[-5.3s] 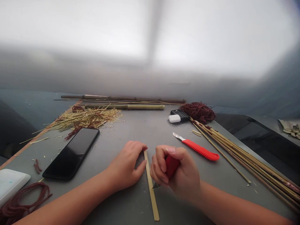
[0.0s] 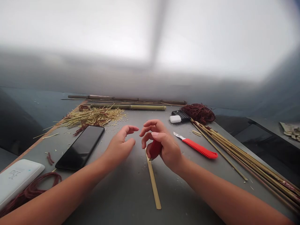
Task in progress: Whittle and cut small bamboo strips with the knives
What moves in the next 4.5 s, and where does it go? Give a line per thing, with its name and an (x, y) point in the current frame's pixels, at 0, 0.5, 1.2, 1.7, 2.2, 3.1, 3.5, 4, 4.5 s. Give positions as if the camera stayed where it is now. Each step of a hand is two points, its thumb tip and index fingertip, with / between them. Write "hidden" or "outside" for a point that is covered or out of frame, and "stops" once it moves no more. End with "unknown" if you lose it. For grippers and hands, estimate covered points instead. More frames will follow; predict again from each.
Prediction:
short flat bamboo strip: (153, 179) (152, 179) (153, 179) (154, 182) (154, 182) (145, 121) (128, 135) (128, 143) (142, 161)
dark red-handled carving knife: (154, 150) (158, 148) (159, 150) (154, 147) (161, 137) (175, 119) (152, 144) (157, 141) (153, 134)
left hand: (132, 141)/(138, 131) (137, 157)/(148, 153) (136, 159)/(148, 158) (157, 155)/(153, 159) (153, 155)/(155, 155) (123, 123)/(132, 129) (132, 131)/(137, 128) (133, 125)/(134, 128) (143, 144)/(139, 131)
right hand: (152, 135)/(145, 128) (157, 133)/(151, 127) (158, 135)/(151, 129) (149, 134)/(141, 129) (118, 139)/(122, 104) (175, 129)/(176, 125) (161, 153)/(158, 148) (157, 146)/(152, 143) (153, 136)/(153, 130)

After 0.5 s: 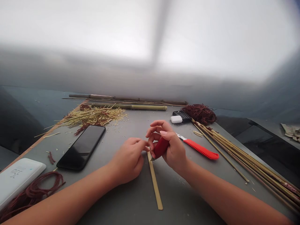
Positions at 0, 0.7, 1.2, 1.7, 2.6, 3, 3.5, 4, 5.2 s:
short flat bamboo strip: (154, 179) (155, 180) (156, 183) (156, 183) (147, 121) (130, 135) (130, 143) (143, 161) (144, 159)
dark red-handled carving knife: (160, 148) (161, 150) (156, 147) (163, 137) (178, 120) (153, 145) (159, 141) (155, 134) (164, 135)
left hand: (139, 157)/(149, 153) (138, 159)/(149, 158) (159, 155)/(154, 159) (155, 156)/(157, 156) (125, 123)/(133, 129) (134, 131)/(138, 128) (135, 125)/(135, 128) (145, 144)/(140, 131) (143, 143)/(142, 142)
right hand: (159, 134)/(153, 128) (160, 136)/(153, 129) (151, 134)/(143, 129) (121, 139)/(125, 104) (178, 129)/(178, 125) (163, 153)/(159, 148) (158, 147)/(154, 144) (155, 136)/(154, 130) (161, 131)/(163, 129)

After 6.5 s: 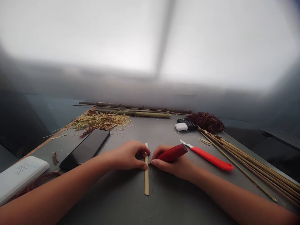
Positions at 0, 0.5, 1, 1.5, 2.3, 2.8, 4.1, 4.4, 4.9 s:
dark red-handled carving knife: (169, 155) (173, 159) (172, 159) (172, 162) (172, 165) (174, 157) (178, 182) (181, 191) (177, 171)
left hand: (147, 167)/(151, 157) (146, 157)/(151, 158) (150, 161)/(151, 157) (149, 160)/(151, 156) (151, 160)/(152, 155) (151, 160)/(152, 156) (151, 160)/(152, 156) (151, 159)/(152, 156) (148, 156)/(151, 156)
right hand: (151, 163)/(154, 163) (152, 165)/(154, 168) (153, 169)/(155, 170) (155, 173)/(157, 174) (154, 172)/(159, 177) (154, 165)/(158, 169) (156, 179)/(159, 186) (156, 184)/(160, 191) (157, 175)/(162, 181)

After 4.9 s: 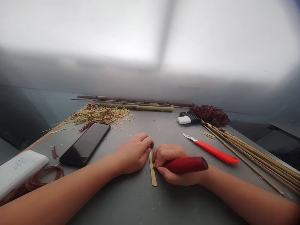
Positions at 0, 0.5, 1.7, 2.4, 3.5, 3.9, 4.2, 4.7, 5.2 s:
dark red-handled carving knife: (181, 165) (180, 161) (186, 195) (179, 156) (180, 162) (179, 161) (183, 173) (179, 167) (178, 168)
right hand: (160, 169)/(165, 175) (161, 168)/(163, 172) (159, 175)/(163, 183) (159, 166)/(160, 168) (158, 168)/(158, 171) (158, 167)/(159, 171) (158, 170)/(161, 178) (157, 169)/(159, 177) (155, 169)/(159, 176)

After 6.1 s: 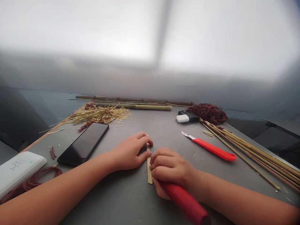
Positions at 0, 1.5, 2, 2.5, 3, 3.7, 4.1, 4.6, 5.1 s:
dark red-handled carving knife: (179, 195) (179, 167) (177, 158) (177, 155) (176, 155) (176, 157) (175, 159) (182, 142) (178, 148)
right hand: (155, 176)/(157, 184) (156, 167)/(159, 174) (156, 164)/(160, 170) (157, 162)/(160, 167) (157, 162)/(159, 167) (155, 165)/(155, 167) (152, 169)/(153, 168) (163, 155)/(171, 146) (180, 157)/(175, 147)

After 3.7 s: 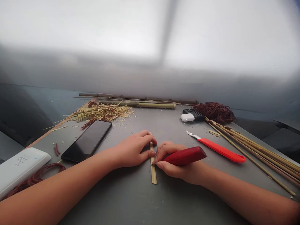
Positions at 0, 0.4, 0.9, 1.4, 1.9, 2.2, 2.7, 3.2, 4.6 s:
short flat bamboo strip: (153, 163) (153, 163) (155, 165) (155, 165) (155, 166) (157, 160) stops
dark red-handled carving knife: (181, 157) (181, 159) (189, 142) (184, 148) (179, 162) (177, 156) (171, 148) (172, 146) (175, 145)
left hand: (154, 153)/(157, 148) (155, 153)/(157, 147) (156, 155)/(158, 150) (157, 157)/(158, 150) (157, 156)/(158, 151) (156, 151)/(157, 147) (153, 147)/(152, 143) (156, 146)/(151, 141) (152, 149)/(152, 145)
right hand: (159, 164)/(159, 167) (156, 169)/(157, 168) (169, 155)/(177, 145) (186, 158)/(181, 147) (176, 165)/(175, 168) (184, 161)/(173, 165) (175, 155)/(168, 159) (172, 153)/(165, 156) (169, 152)/(165, 160)

